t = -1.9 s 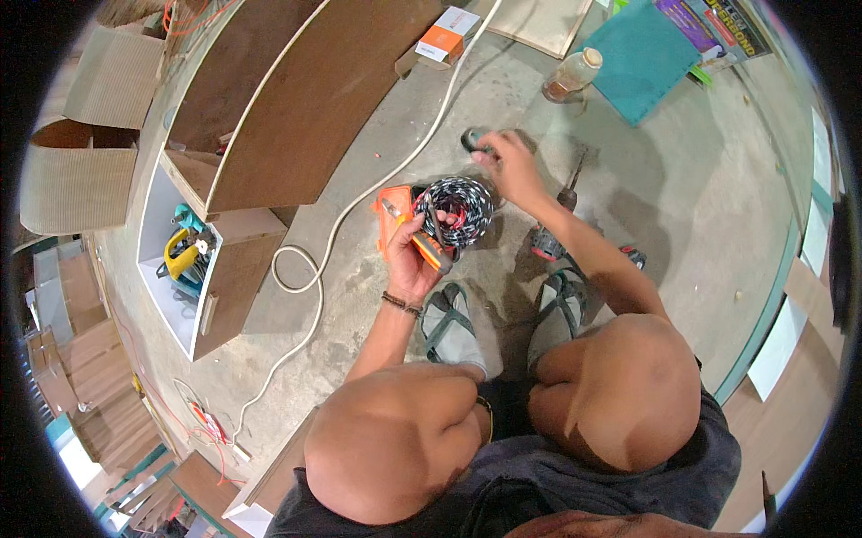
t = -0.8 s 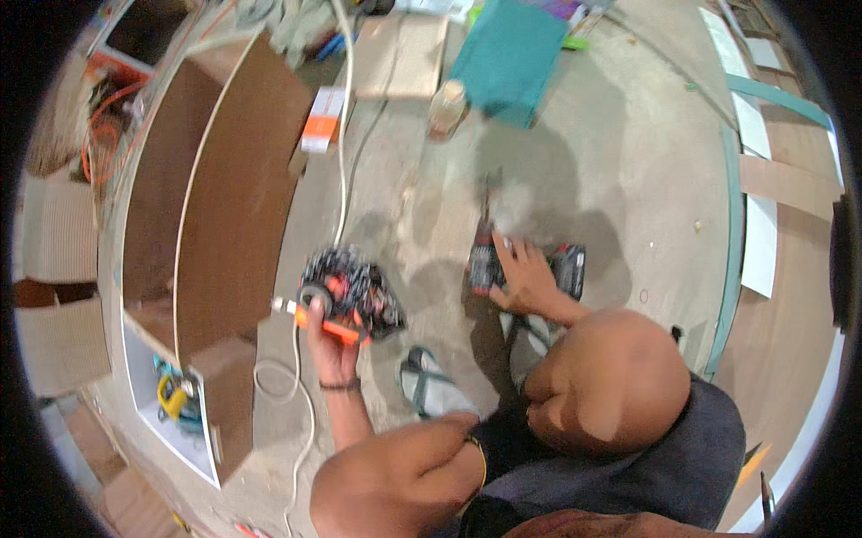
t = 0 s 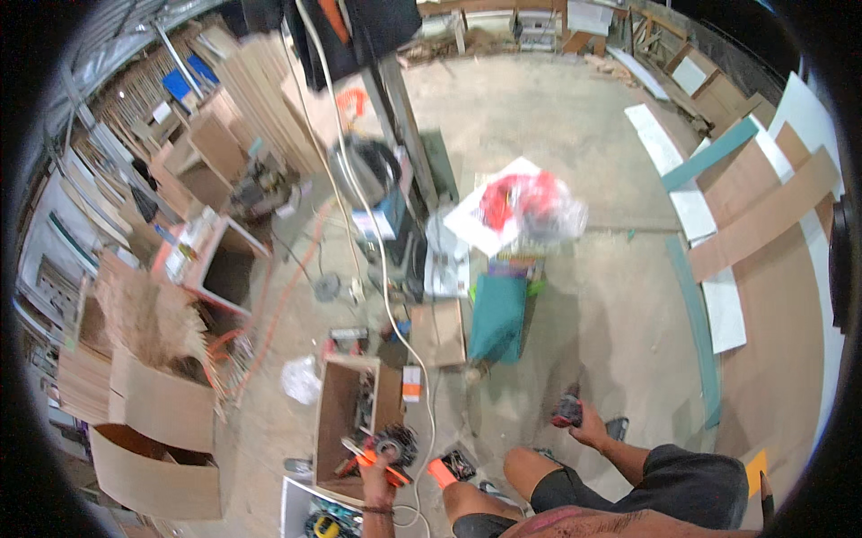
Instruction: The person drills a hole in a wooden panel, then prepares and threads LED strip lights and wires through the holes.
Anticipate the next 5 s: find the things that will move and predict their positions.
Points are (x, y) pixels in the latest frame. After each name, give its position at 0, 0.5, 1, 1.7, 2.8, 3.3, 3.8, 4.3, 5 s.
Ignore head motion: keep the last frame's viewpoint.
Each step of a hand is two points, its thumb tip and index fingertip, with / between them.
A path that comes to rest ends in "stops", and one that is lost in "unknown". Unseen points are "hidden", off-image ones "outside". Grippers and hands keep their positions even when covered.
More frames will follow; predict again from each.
orange pliers with wire coils: (385, 455) (612, 381) (666, 138) (544, 35) (418, 54) (376, 52) (338, 55) (298, 32) (293, 40)
black and red cordless drill: (572, 414) (721, 405) (740, 268) (655, 112) (489, 35) (434, 35) (380, 26) (351, 28) (332, 12)
left hand: (391, 453)/(382, 438) (614, 369)/(606, 365) (665, 137)/(662, 144) (545, 35)/(544, 38) (422, 55)/(415, 60) (380, 53)/(375, 58) (341, 56)/(339, 58) (302, 35)/(296, 38) (295, 43)/(290, 46)
right hand: (569, 428)/(579, 402) (708, 421)/(715, 402) (738, 287)/(741, 284) (642, 118)/(643, 120) (493, 38)/(496, 41) (435, 38)/(438, 41) (381, 29)/(383, 29) (352, 31)/(353, 31) (332, 16)/(333, 15)

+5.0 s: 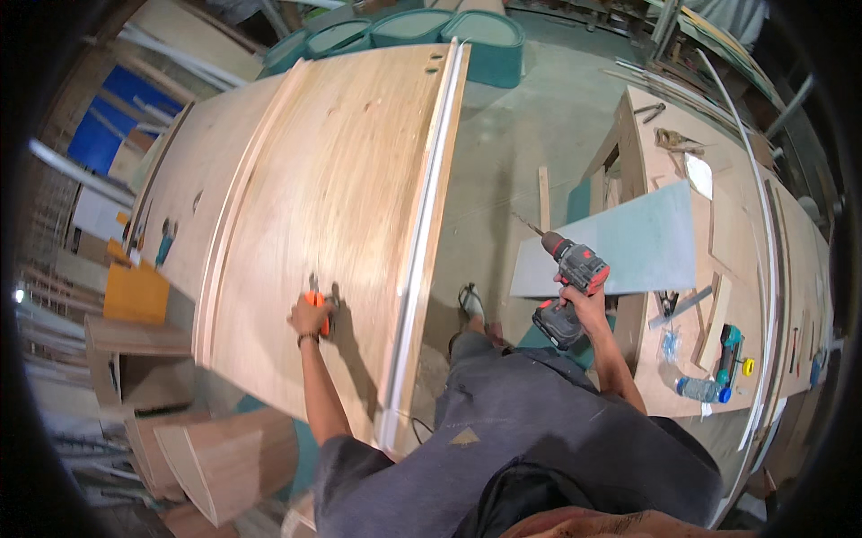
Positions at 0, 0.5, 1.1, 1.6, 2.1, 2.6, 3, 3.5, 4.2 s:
orange pliers with wire coils: (319, 304) (326, 274) (325, 274) (325, 274) (325, 274) (325, 274) (325, 274) hidden hidden
black and red cordless drill: (575, 272) (578, 134) (546, 58) (540, 39) (510, 49) (504, 60) (505, 61) (507, 63) (508, 70)
left hand: (330, 307)/(310, 300) (319, 265)/(300, 270) (460, 66)/(453, 69) (468, 56)/(463, 56) (461, 61)/(458, 59) (446, 49)/(441, 54) (452, 59)/(445, 63) stops
right hand: (564, 292)/(564, 271) (568, 144)/(563, 139) (542, 63)/(537, 64) (536, 44)/(532, 46) (506, 53)/(504, 56) (501, 62)/(496, 64) (501, 63)/(495, 66) (501, 65)/(499, 67) (502, 70)/(498, 76)

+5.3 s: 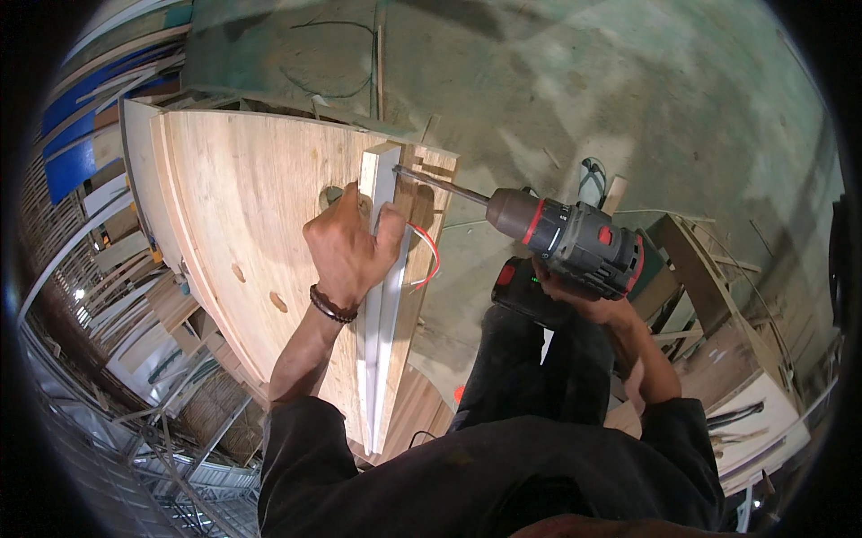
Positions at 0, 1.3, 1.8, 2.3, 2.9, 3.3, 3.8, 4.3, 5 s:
black and red cordless drill: (579, 246) (589, 228) (559, 273) (589, 232) (551, 276) (568, 271) (570, 246) stops
right hand: (541, 287)/(540, 266) (561, 267)/(555, 239) (546, 261)/(527, 225) (566, 234)/(550, 181) (519, 281)/(524, 237) (543, 277)/(543, 220) (573, 250)/(539, 218) (558, 236)/(535, 209) (546, 245)/(533, 196)

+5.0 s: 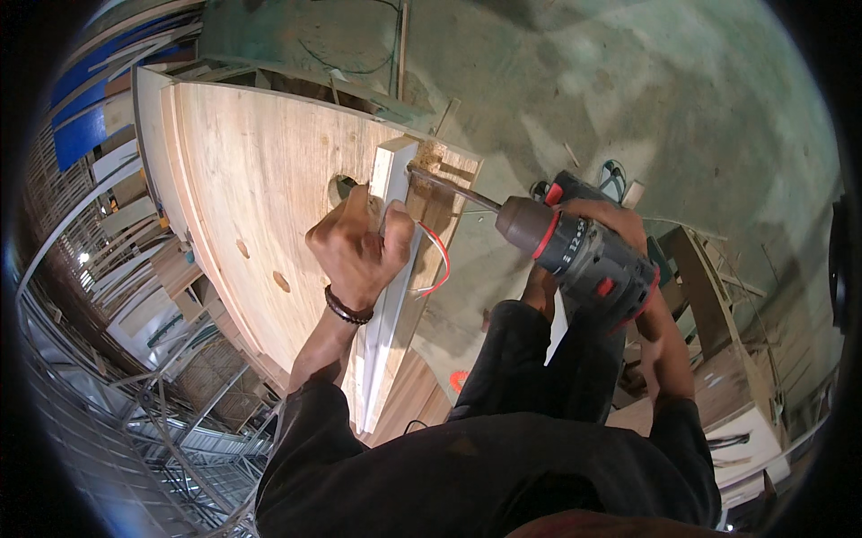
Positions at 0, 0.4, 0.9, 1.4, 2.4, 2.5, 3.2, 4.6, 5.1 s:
black and red cordless drill: (586, 260) (584, 263) (588, 256) (585, 259) (591, 261) (591, 262) (581, 277) (571, 236) (615, 272)
left hand: (393, 203)/(372, 214) (394, 204)/(374, 209) (392, 206)/(373, 211) (392, 207)/(373, 209) (394, 207)/(376, 194) (395, 205)/(375, 196) (393, 202)/(372, 201) (409, 204)/(382, 213) (409, 196)/(381, 199)
right hand: (561, 256)/(554, 205) (557, 264)/(555, 215) (566, 241)/(555, 210) (568, 247)/(555, 212) (570, 249)/(559, 223) (571, 248)/(560, 225) (532, 311)/(530, 272) (534, 273)/(533, 261) (583, 292)/(581, 260)

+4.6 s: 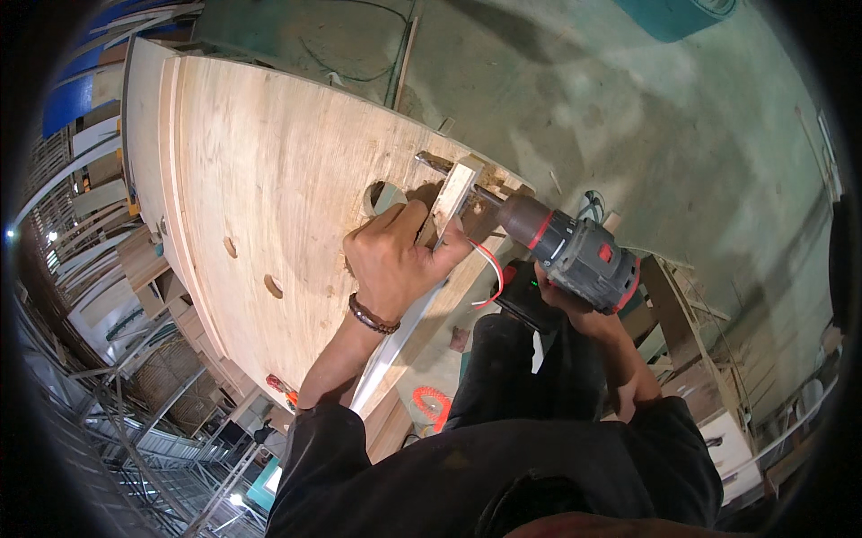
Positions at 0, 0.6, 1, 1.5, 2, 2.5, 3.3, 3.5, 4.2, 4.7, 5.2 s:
black and red cordless drill: (579, 260) (610, 293) (667, 294) (623, 268) (629, 296) (628, 342) (667, 432) (701, 507) (697, 461) hidden hidden
white LED strip with red and white leads: (391, 350) (391, 350) (391, 350) (391, 350) (391, 350) (391, 350) (391, 350) (391, 350) (391, 350) (391, 350) (361, 397)
left hand: (449, 219)/(418, 225) (450, 212)/(420, 211) (429, 247)/(401, 218) (405, 323)/(373, 302) (417, 306)/(403, 276) (462, 195)/(436, 175) (430, 141)/(409, 133) (431, 123)/(411, 115) (388, 176)/(377, 188) (421, 356)/(415, 350) (387, 374)/(390, 363)
right hand: (543, 291)/(543, 280) (580, 310)/(578, 281) (655, 318)/(658, 284) (635, 301)/(633, 293) (629, 307)/(641, 292) (607, 348)/(620, 339) (632, 431)/(692, 422) (674, 446)/(710, 456) (715, 419)/(724, 414) (767, 253)/(772, 235) (488, 174)/(500, 160)

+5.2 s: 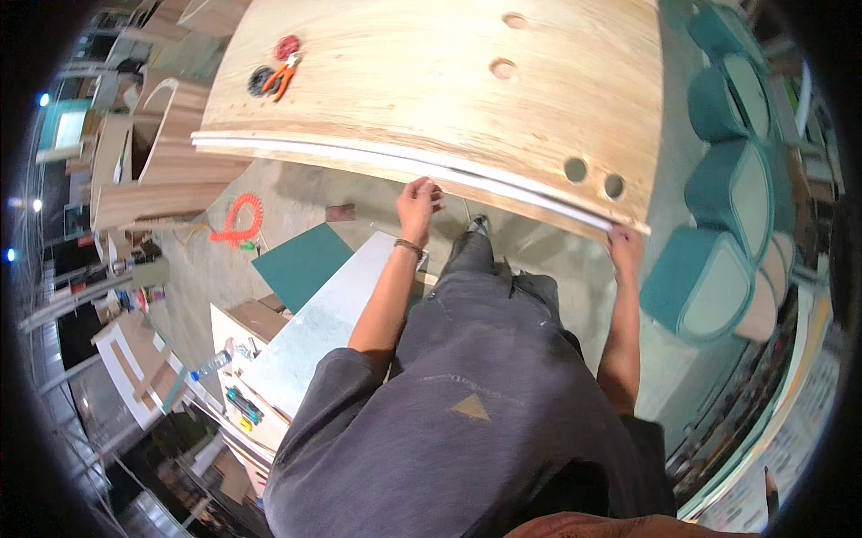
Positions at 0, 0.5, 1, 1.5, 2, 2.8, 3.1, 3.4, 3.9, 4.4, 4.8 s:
white LED strip with red and white leads: (422, 169) (396, 167) (408, 151) (417, 122) (428, 116) (445, 124) (430, 121) (409, 121) (399, 121) (462, 134) (606, 106)
left hand: (430, 183)/(431, 181) (405, 166)/(412, 171) (442, 153)/(446, 158) (435, 116)/(441, 123) (441, 134)/(441, 133) (467, 231)/(468, 230) (483, 262)/(485, 261) (484, 268)/(485, 268) (487, 274)/(490, 274) (526, 269)/(524, 268) (594, 225)/(587, 217)
right hand: (610, 229)/(611, 232) (635, 246)/(633, 251) (655, 259)/(648, 256) (659, 209)/(655, 208) (632, 189)/(630, 197) (619, 179)/(622, 173) (603, 181)/(601, 169) (600, 179)/(596, 165) (603, 184)/(602, 176) (620, 201)/(626, 195) (701, 198)/(704, 197)

